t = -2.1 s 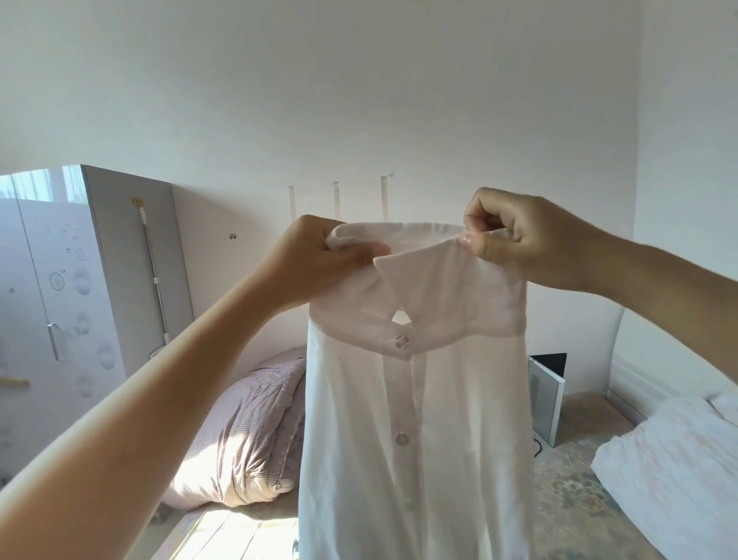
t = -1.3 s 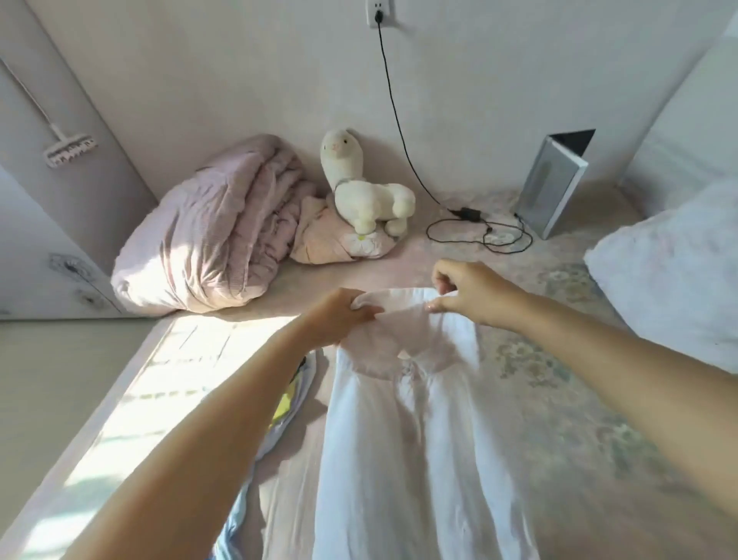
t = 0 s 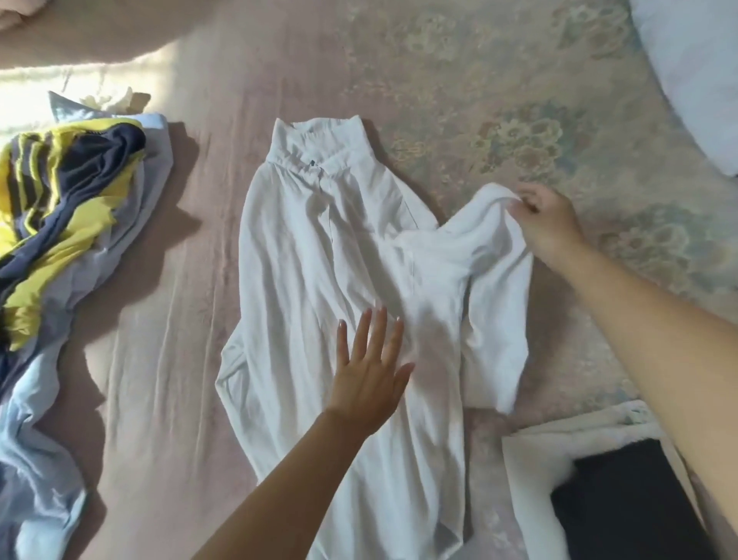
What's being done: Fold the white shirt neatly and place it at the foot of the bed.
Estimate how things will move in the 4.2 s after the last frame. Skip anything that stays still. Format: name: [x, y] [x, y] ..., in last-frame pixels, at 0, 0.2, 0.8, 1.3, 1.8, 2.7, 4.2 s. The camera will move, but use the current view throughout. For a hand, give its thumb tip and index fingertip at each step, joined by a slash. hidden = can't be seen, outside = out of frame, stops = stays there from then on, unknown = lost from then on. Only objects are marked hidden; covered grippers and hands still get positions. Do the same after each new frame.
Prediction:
white button-up shirt: [352, 335] [347, 335] [376, 344] [529, 336] [512, 315] [376, 331] [378, 383]
left hand: [408, 364]/[391, 329] [461, 372]/[445, 332] [557, 372]/[555, 359] unknown
right hand: [508, 203]/[506, 201] [487, 297]/[507, 308] [560, 320]/[561, 319] outside outside [568, 276]/[567, 243] outside/[488, 523]

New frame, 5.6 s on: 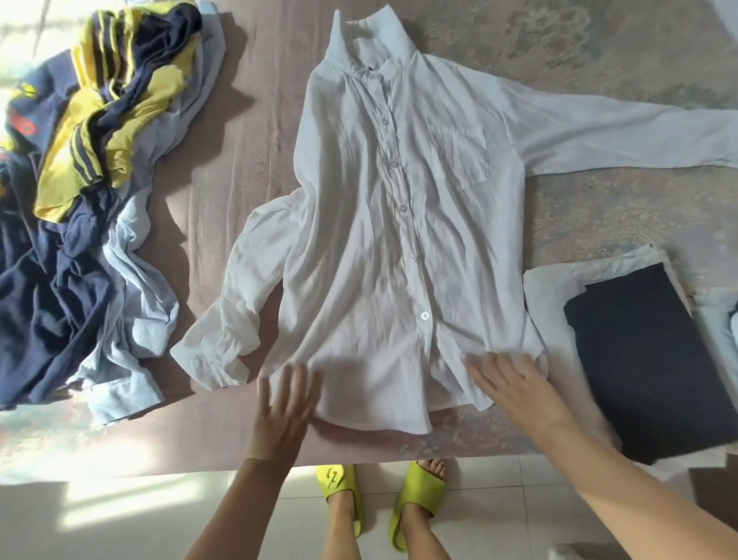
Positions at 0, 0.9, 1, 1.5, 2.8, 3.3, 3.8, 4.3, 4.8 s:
white button-up shirt: [409, 237] [408, 237] [408, 237] [404, 230] [313, 180] [307, 184] [293, 180] [232, 169] [179, 155]
left hand: [295, 404]/[309, 368] [324, 361]/[321, 322] [308, 350]/[308, 323] [250, 321]/[233, 299] outside/[89, 278] [26, 353]/[56, 283] outside outside outside
right hand: [506, 390]/[465, 354] [405, 378]/[395, 343] [408, 375]/[394, 354] [324, 290]/[323, 271] [171, 249]/[190, 269] [112, 231]/[169, 240] [147, 254]/[134, 238] outside outside

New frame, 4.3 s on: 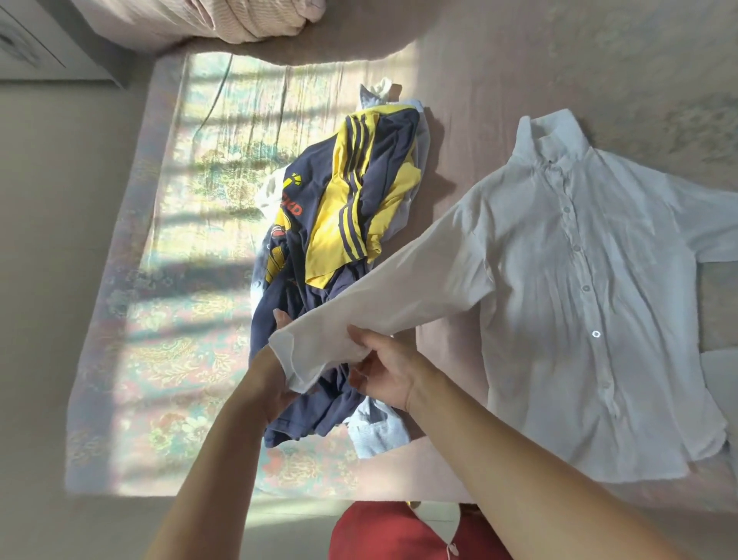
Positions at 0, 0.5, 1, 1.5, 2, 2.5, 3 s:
white button-up shirt: [586, 300] [574, 299] [594, 294] [599, 293] [568, 305] stops
left hand: [280, 324]/[310, 329] [275, 343]/[285, 341] [338, 287]/[358, 275] [526, 225]/[538, 189] [583, 247]/[565, 219] [590, 240]/[571, 217] [579, 239]/[561, 231]
right hand: [342, 332]/[346, 333] [320, 352]/[317, 351] [314, 270]/[312, 259] [650, 137]/[632, 146] outside [675, 194]/[684, 211] [622, 272]/[613, 244]

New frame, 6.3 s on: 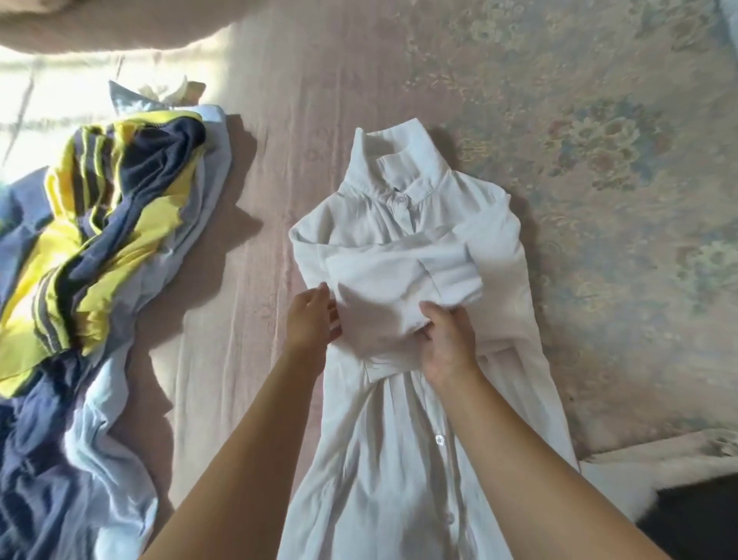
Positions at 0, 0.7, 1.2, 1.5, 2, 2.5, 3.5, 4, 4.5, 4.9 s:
white button-up shirt: [421, 369] [429, 372] [434, 383] [434, 410] [439, 420] [439, 421] [422, 319] [431, 311] [430, 326] [435, 378]
left hand: [326, 279]/[330, 286] [365, 316]/[348, 277] [328, 501]/[303, 458] outside/[290, 559] outside [356, 506]/[358, 465] [420, 301]/[412, 266] [419, 299]/[410, 275] [419, 293]/[407, 272] [359, 314]/[375, 289]
right hand: [415, 304]/[421, 294] [430, 324]/[436, 284] [370, 517]/[369, 466] outside outside outside [398, 144]/[423, 120] [445, 248]/[446, 252] [394, 244]/[392, 215] [391, 364]/[406, 326]

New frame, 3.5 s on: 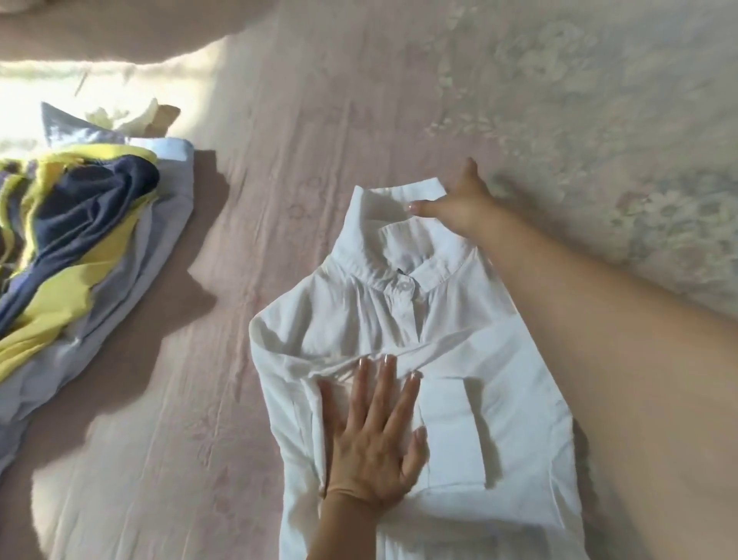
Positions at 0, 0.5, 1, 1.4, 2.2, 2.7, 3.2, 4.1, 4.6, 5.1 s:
white button-up shirt: [415, 450] [426, 461] [422, 479] outside outside outside outside [491, 540] outside outside
left hand: [415, 425]/[411, 372] [414, 424]/[407, 382] [414, 418]/[403, 377] [317, 466]/[346, 429] [396, 357]/[403, 361] [529, 326]/[505, 301] [569, 243]/[547, 236] [555, 364]/[556, 310] outside outside
right hand: [410, 206]/[448, 174] [456, 372]/[458, 370] [388, 344]/[391, 301] [356, 542]/[387, 478] outside outside outside outside outside outside

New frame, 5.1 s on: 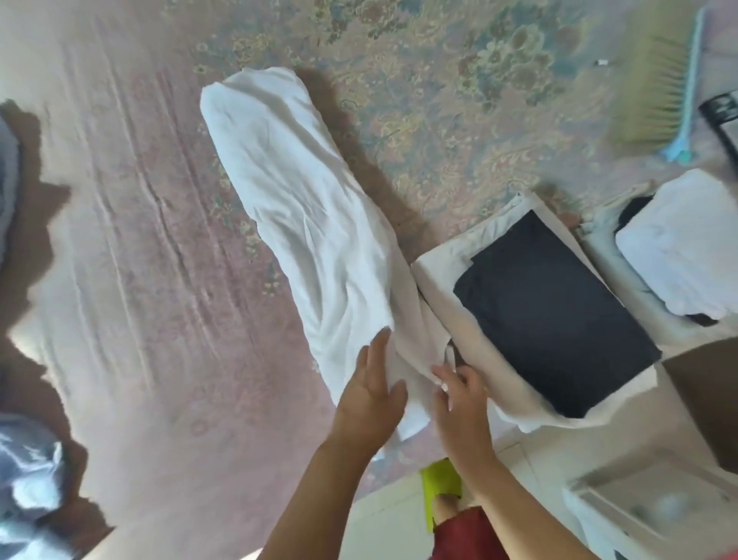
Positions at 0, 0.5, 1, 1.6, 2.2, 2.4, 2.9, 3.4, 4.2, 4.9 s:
white button-up shirt: [334, 254] [344, 268] [328, 294] [327, 286] [328, 283] [325, 286] [311, 263] [310, 250] [309, 254] [331, 257]
left hand: [408, 382]/[394, 327] [356, 391]/[343, 400] [317, 445]/[307, 470] [337, 441]/[318, 437] [329, 426]/[330, 431] [329, 433]/[327, 435] [288, 360]/[284, 392] [284, 341]/[282, 358] [326, 346]/[312, 309] [322, 227]/[297, 192]
right hand: [441, 387]/[431, 370] [440, 362]/[449, 375] [397, 418]/[398, 413] [423, 378]/[430, 380] [444, 387]/[414, 381] [430, 395]/[405, 395] [391, 341]/[400, 350] [407, 304]/[414, 315] [351, 324]/[344, 290] [279, 141]/[280, 112]

